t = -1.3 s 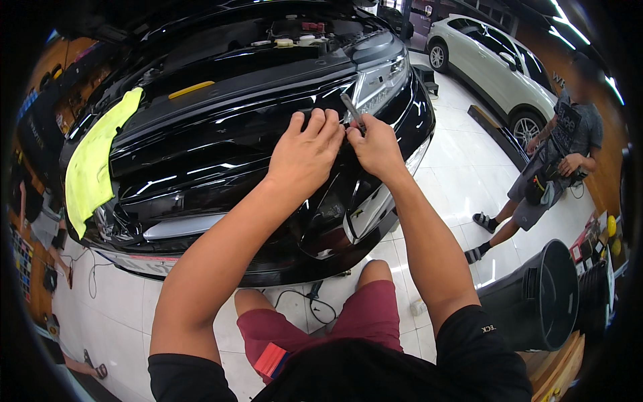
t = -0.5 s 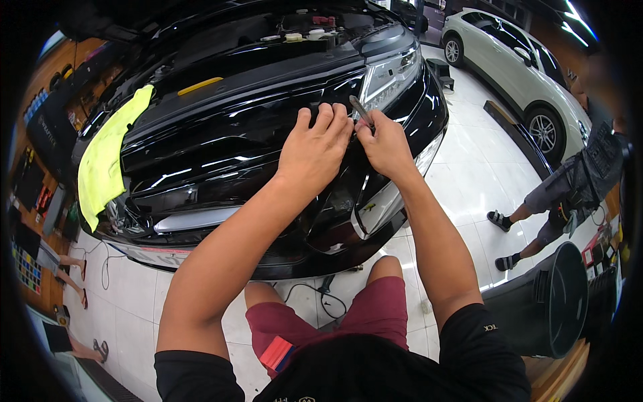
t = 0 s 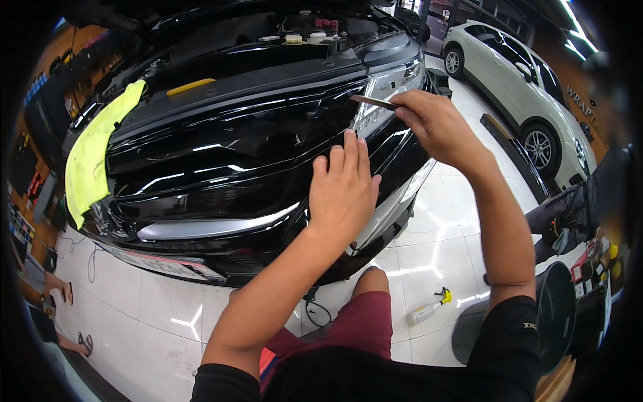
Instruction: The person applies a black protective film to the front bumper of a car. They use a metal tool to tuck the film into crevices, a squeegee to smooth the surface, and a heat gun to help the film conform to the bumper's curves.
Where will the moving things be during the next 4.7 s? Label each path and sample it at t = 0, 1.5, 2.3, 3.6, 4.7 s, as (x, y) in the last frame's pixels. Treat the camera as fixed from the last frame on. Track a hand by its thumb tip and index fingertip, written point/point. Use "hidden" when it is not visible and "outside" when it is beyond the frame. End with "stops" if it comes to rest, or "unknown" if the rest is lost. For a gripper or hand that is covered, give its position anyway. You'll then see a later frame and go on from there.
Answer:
slim metal utility knife: (378, 103) hidden hidden (359, 123) (353, 138)
left hand: (374, 178)/(361, 141) (393, 197)/(378, 161) (391, 200)/(374, 166) (338, 139)/(330, 98) (325, 145)/(327, 98)
right hand: (402, 111)/(396, 101) (387, 104)/(363, 103) (379, 102)/(361, 99) (351, 143)/(360, 150) (355, 156)/(360, 153)

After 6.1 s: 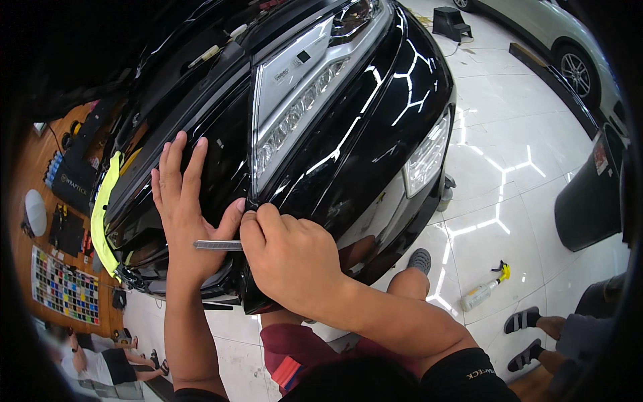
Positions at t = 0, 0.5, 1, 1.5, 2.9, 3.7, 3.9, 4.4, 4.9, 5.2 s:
slim metal utility knife: (223, 245) (223, 254) (270, 169) (280, 141) (276, 138) (295, 254) (290, 262) (277, 257) (270, 255) (271, 258)
left hand: (239, 201)/(203, 141) (236, 202)/(199, 141) (238, 202)/(208, 137) (247, 180)/(210, 129) (239, 190)/(234, 158) (268, 168)/(272, 163) (273, 161)/(281, 156) (277, 156)/(281, 153) (278, 149)/(288, 146) (288, 148)/(296, 144)
right hand: (255, 241)/(257, 224) (255, 244)/(261, 229) (281, 186)/(291, 177) (278, 165)/(296, 160) (275, 163)/(292, 155) (296, 267)/(291, 252) (282, 267)/(284, 253) (262, 247)/(273, 241) (256, 244)/(266, 244) (258, 247)/(268, 246)

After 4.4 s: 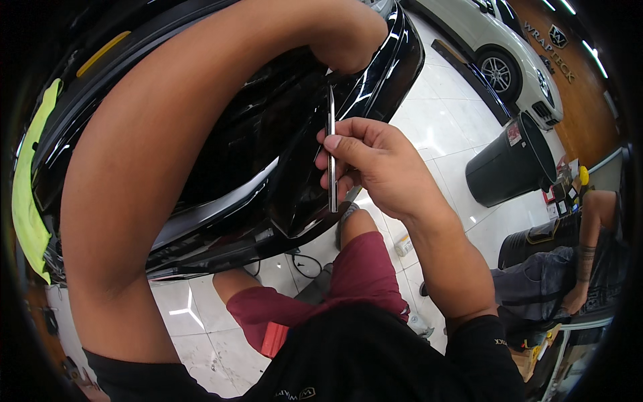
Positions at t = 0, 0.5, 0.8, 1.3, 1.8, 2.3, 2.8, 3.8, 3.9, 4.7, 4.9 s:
slim metal utility knife: (333, 151) (330, 146) (330, 151) (332, 159) (326, 166) (317, 173) (309, 171) (281, 174) (280, 174) (269, 167) (273, 168)
strip of excess black film: hidden hidden hidden hidden hidden (341, 68) (338, 70) (335, 79) (334, 79) (333, 80) (339, 80)
left hand: (336, 59)/(330, 60) (343, 53)/(339, 56) (344, 56)/(341, 57) (345, 54)/(340, 54) (348, 56)/(344, 52) (346, 49)/(342, 51) (360, 54)/(355, 54) (375, 65)/(369, 71) (375, 66)/(369, 72) (377, 71)/(363, 75) (377, 69)/(368, 72)
right hand: (326, 136)/(318, 139) (322, 131)/(316, 140) (323, 135)/(318, 142) (327, 143)/(324, 154) (323, 151)/(315, 158) (316, 157)/(310, 163) (306, 156)/(299, 163) (277, 158)/(274, 174) (277, 157)/(274, 173) (270, 150)/(262, 165) (275, 151)/(266, 167)

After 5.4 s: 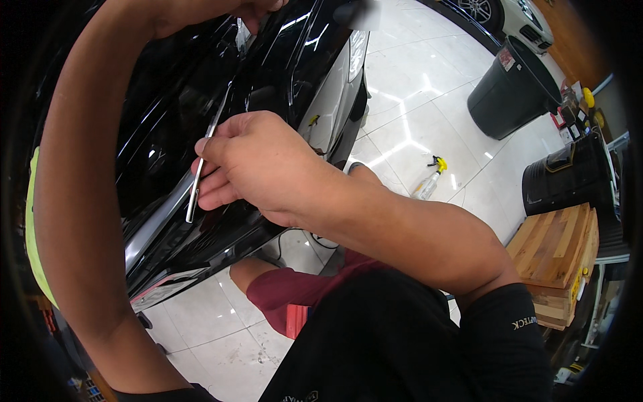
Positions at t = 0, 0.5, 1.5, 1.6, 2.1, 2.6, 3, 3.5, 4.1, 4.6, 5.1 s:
slim metal utility knife: (206, 153) (209, 159) (213, 172) (214, 172) (219, 175) (383, 136) (360, 54) (89, 65) (77, 68) stops
red squeegee with blue felt edge: (296, 321) (296, 321) (296, 321) (296, 321) (296, 321) (296, 321) (296, 321) (296, 321) (287, 325) (283, 195) (229, 34)
strip of excess black film: (245, 40) (240, 41) (257, 66) (256, 71) (262, 77) (234, 324) (236, 350) hidden hidden hidden hidden
left hand: (273, 2)/(273, 6) outside/(270, 7) (278, 20)/(268, 37) (267, 25)/(259, 32) (252, 33)/(244, 36) (111, 205)/(116, 189) (227, 346)/(224, 343) (253, 329)/(246, 326) (285, 323)/(283, 315) (288, 213)/(275, 196) (314, 215)/(279, 176)
right hand: (198, 143)/(200, 163) (202, 147)/(206, 164) (208, 152)/(213, 167) (208, 153)/(214, 169) (212, 161)/(219, 178) (381, 149)/(356, 140) (370, 81)/(339, 65) (112, 42)/(111, 49) (81, 46)/(81, 47) (307, 190)/(252, 164) (260, 19)/(225, 13)

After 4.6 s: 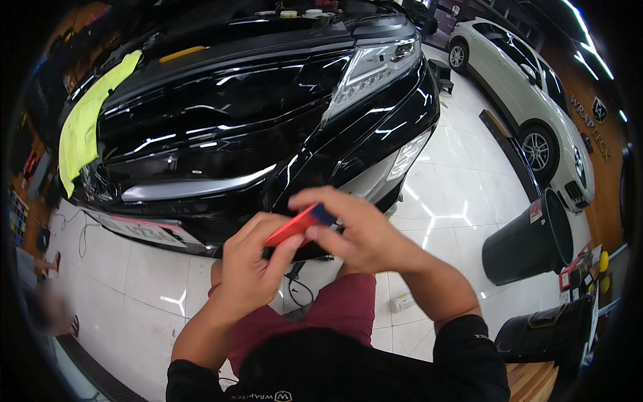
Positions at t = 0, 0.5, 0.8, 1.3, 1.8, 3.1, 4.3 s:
red squeegee with blue felt edge: (299, 226) (325, 115) (306, 150) (333, 136) (314, 147) (338, 148) (331, 126)
neon yellow microfiber cloth: (85, 121) (85, 121) (85, 121) (88, 122) (69, 121) (176, 235) (180, 229)
left hand: (296, 238)/(295, 224) (310, 248)/(305, 214) (235, 246)/(238, 228) (102, 113)/(93, 109) (36, 119)/(47, 108) (206, 190)/(209, 170) (213, 201)/(215, 180)
right hand: (314, 232)/(294, 198) (347, 116)/(330, 102) (326, 137)/(318, 133) (353, 140)/(337, 127) (330, 149)/(320, 132) (354, 131)/(338, 125) (345, 114)/(338, 116)

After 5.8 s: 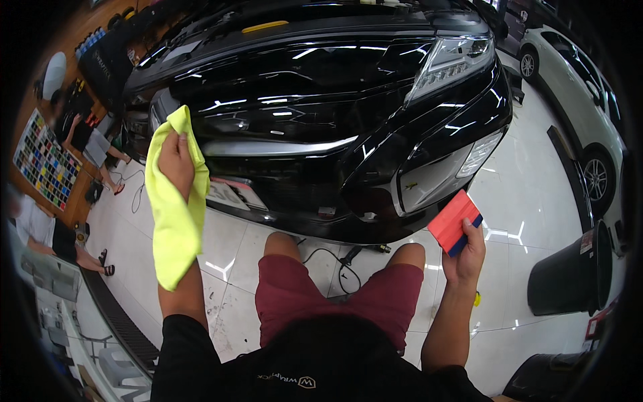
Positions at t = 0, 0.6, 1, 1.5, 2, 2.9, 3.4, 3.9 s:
red squeegee with blue felt edge: (455, 223) (450, 259) (476, 228) (298, 115) (360, 228) (465, 208) (352, 22) hidden
neon yellow microfiber cloth: (177, 199) (289, 137) (268, 177) (268, 285) (270, 282) (220, 119) (185, 41) (197, 67)
left hand: (183, 135)/(183, 136) (374, 129)/(379, 112) (321, 167)/(327, 148) (265, 307)/(264, 314) (250, 277)/(252, 267) (176, 81)/(178, 69) (200, 24)/(203, 15) (152, 112)/(165, 90)
right hand: (469, 219)/(465, 203) (465, 248)/(446, 230) (482, 224)/(480, 198) (305, 121)/(305, 107) (354, 237)/(362, 221) (463, 220)/(464, 206) (361, 19)/(363, 17) (475, 282)/(477, 273)

